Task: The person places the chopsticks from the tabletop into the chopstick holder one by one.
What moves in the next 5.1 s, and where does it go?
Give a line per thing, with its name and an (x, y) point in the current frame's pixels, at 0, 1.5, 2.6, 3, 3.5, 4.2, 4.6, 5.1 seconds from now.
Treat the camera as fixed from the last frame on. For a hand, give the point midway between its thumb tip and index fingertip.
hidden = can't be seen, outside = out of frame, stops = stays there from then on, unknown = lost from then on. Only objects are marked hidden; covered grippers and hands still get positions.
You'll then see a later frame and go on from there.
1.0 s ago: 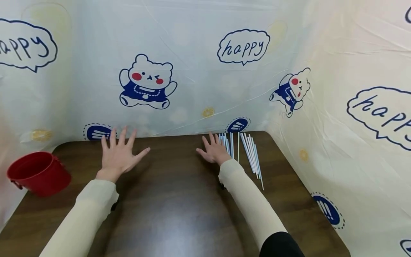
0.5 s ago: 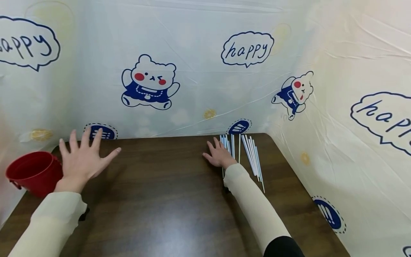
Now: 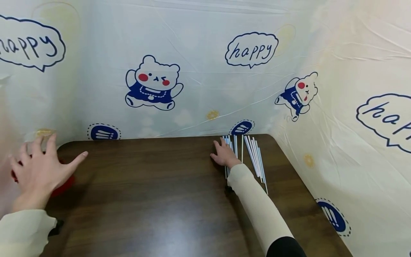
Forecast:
red chopstick holder cup: (57, 182) (44, 174) (67, 170) (84, 166) (108, 163) (148, 158) (167, 157) (174, 157)
light blue chopstick: (225, 158) (215, 158) (211, 159) (210, 156) (209, 143) (206, 122) (196, 116) (188, 122)
left hand: (61, 145) (27, 165) (60, 161) (77, 158) (105, 154) (145, 152) (164, 152) (171, 152)
right hand: (207, 147) (210, 148) (205, 154) (206, 149) (204, 136) (201, 116) (191, 110) (182, 120)

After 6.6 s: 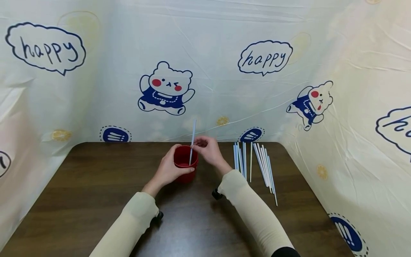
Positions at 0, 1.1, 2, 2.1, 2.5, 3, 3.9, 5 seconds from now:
light blue chopstick: (193, 143) (183, 143) stops
light blue chopstick: (235, 161) (235, 161) (235, 161) (235, 161) (235, 168) (230, 168) (219, 174) (215, 161)
right hand: (185, 145) (203, 145) (221, 152) (221, 153) (222, 153) (222, 153) (215, 163) (210, 150)

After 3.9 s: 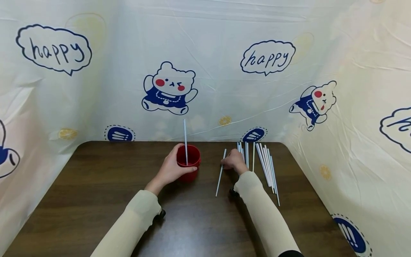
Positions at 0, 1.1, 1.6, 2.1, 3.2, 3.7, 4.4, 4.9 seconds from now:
light blue chopstick: (221, 172) (217, 160) (212, 147) (206, 137) (203, 132) (201, 137) (199, 141) (197, 143)
right hand: (217, 163) (213, 149) (208, 137) (202, 127) (197, 125) (196, 131) (192, 138) (190, 141)

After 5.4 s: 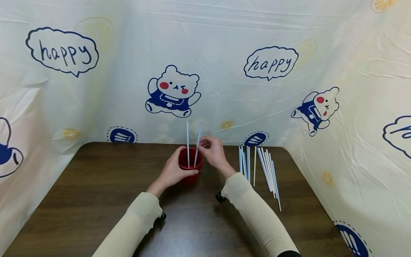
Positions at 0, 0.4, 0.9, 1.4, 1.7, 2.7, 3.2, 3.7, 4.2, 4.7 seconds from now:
light blue chopstick: (198, 146) (197, 146) (186, 145) stops
right hand: (191, 144) (191, 145) (197, 144) (208, 143) (215, 145) (228, 153) (228, 156) stops

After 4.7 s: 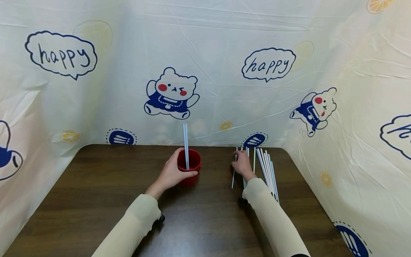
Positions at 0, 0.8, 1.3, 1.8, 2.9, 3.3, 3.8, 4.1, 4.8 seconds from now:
lavender chopstick: (234, 168) (231, 169) (230, 171) (230, 171) (215, 146) (213, 133) (208, 132) (207, 132) (202, 141)
right hand: (228, 158) (225, 165) (223, 166) (223, 166) (209, 141) (207, 130) (202, 128) (201, 130) (195, 141)

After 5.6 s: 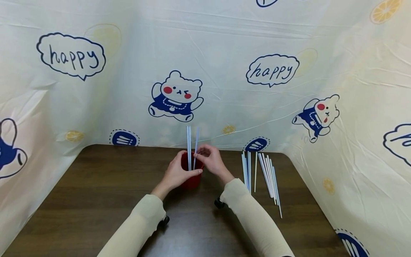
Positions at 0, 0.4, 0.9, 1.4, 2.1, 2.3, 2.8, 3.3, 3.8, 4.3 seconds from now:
pale green chopstick: (244, 171) (244, 171) (244, 171) (244, 171) (244, 171) (244, 171) (246, 175) (245, 176) (237, 173) (226, 178)
right hand: (189, 154) (188, 154) (195, 149) (211, 147) (227, 158) (230, 158) (233, 160) (236, 161) (230, 169) (221, 170)

